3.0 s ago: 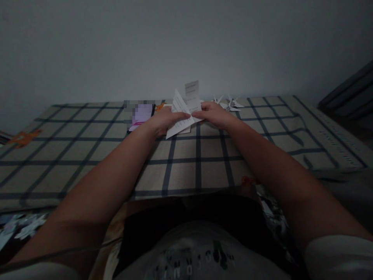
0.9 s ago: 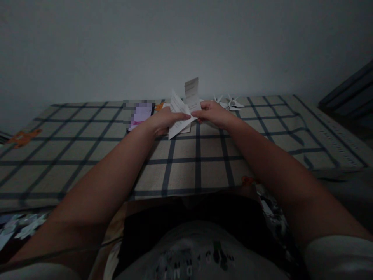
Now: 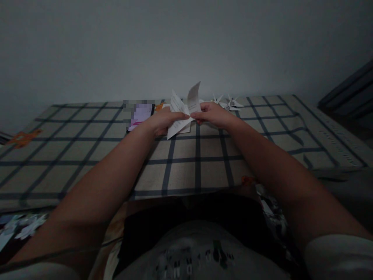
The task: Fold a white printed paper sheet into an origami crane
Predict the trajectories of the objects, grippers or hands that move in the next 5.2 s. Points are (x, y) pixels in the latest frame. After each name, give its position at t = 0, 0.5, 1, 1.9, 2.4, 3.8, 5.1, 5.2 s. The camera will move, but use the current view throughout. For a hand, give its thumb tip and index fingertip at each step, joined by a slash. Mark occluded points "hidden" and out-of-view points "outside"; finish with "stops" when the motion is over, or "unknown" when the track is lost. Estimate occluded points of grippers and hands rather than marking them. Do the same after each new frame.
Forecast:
white printed paper sheet: (180, 119) (179, 118) (178, 117) (177, 113) (177, 113) (172, 111) stops
narrow printed paper strip: hidden hidden hidden (195, 93) (197, 101) (202, 109) stops
left hand: (189, 119)/(190, 110) (190, 121)/(191, 111) (190, 122)/(192, 111) (188, 117)/(191, 109) (187, 116)/(190, 109) (178, 108)/(177, 102) (179, 105)/(177, 100) (178, 100)/(177, 99)
right hand: (190, 117)/(194, 118) (190, 117)/(193, 118) (190, 119)/(191, 119) (189, 115)/(193, 117) (189, 114)/(196, 116) (204, 122)/(208, 124) (211, 108)/(216, 102) (206, 104)/(210, 99)

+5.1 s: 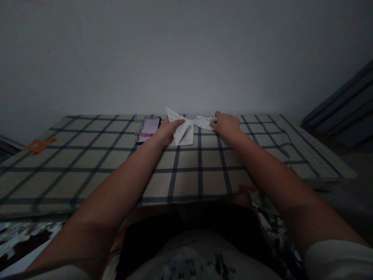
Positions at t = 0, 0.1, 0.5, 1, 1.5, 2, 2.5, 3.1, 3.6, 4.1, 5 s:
white printed paper sheet: (180, 126) (181, 125) (184, 126) (192, 116) (188, 115) (188, 116) (185, 118) (190, 118) (190, 119) (190, 121) (189, 124)
left hand: (185, 121)/(183, 117) (185, 118)/(183, 116) (182, 111)/(186, 115) (198, 128)/(193, 113) (191, 118)/(193, 119) (182, 116)/(185, 113) (186, 124)/(187, 114) (184, 120)/(189, 114) (196, 125)/(194, 121) (194, 123)/(190, 121) (193, 124)/(190, 123)
right hand: (211, 124)/(216, 119) (208, 121)/(211, 117) (192, 124)/(194, 130) (193, 118)/(198, 126) (197, 116)/(196, 126) (202, 119)/(204, 125) (198, 131)/(190, 114) (191, 134)/(188, 124) (193, 121)/(200, 131) (196, 120)/(199, 118) (197, 119)/(199, 128)

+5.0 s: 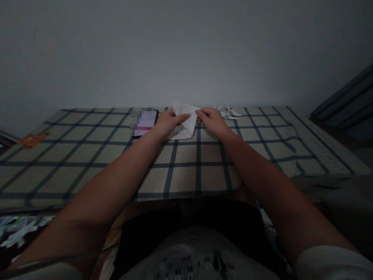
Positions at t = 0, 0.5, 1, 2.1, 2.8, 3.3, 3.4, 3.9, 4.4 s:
white printed paper sheet: (186, 116) (187, 117) (194, 108) (190, 114) (186, 118) (184, 117) (183, 117) (182, 119) (187, 114)
left hand: (190, 115)/(188, 114) (191, 116)/(188, 115) (188, 112)/(185, 117) (186, 107)/(181, 115) (179, 101)/(177, 109) (174, 99)/(172, 106) (172, 98)/(171, 107) (168, 97)/(168, 103) (177, 99)/(180, 113)
right hand: (194, 110)/(197, 120) (195, 108)/(198, 118) (203, 98)/(206, 113) (199, 105)/(202, 116) (197, 108)/(201, 119) (195, 108)/(200, 119) (194, 108)/(200, 120) (195, 111)/(198, 120) (198, 106)/(202, 117)

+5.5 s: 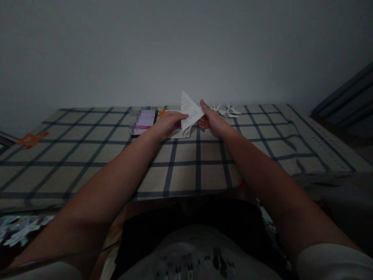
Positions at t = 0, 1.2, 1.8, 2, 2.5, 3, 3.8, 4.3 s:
white printed paper sheet: (190, 111) (194, 105) (199, 102) (200, 100) (195, 105) (187, 110) (189, 116) (185, 120)
left hand: (190, 116)/(189, 118) (189, 115)/(194, 120) (190, 115)/(191, 119) (190, 118)/(193, 117) (185, 110)/(193, 114) (190, 114)/(189, 116) (188, 110)/(186, 115) (179, 102)/(176, 106)
right hand: (197, 98)/(199, 120) (198, 99)/(203, 114) (204, 94)/(209, 110) (205, 92)/(211, 109) (199, 98)/(205, 114) (193, 106)/(201, 121) (194, 111)/(198, 119) (193, 114)/(198, 121)

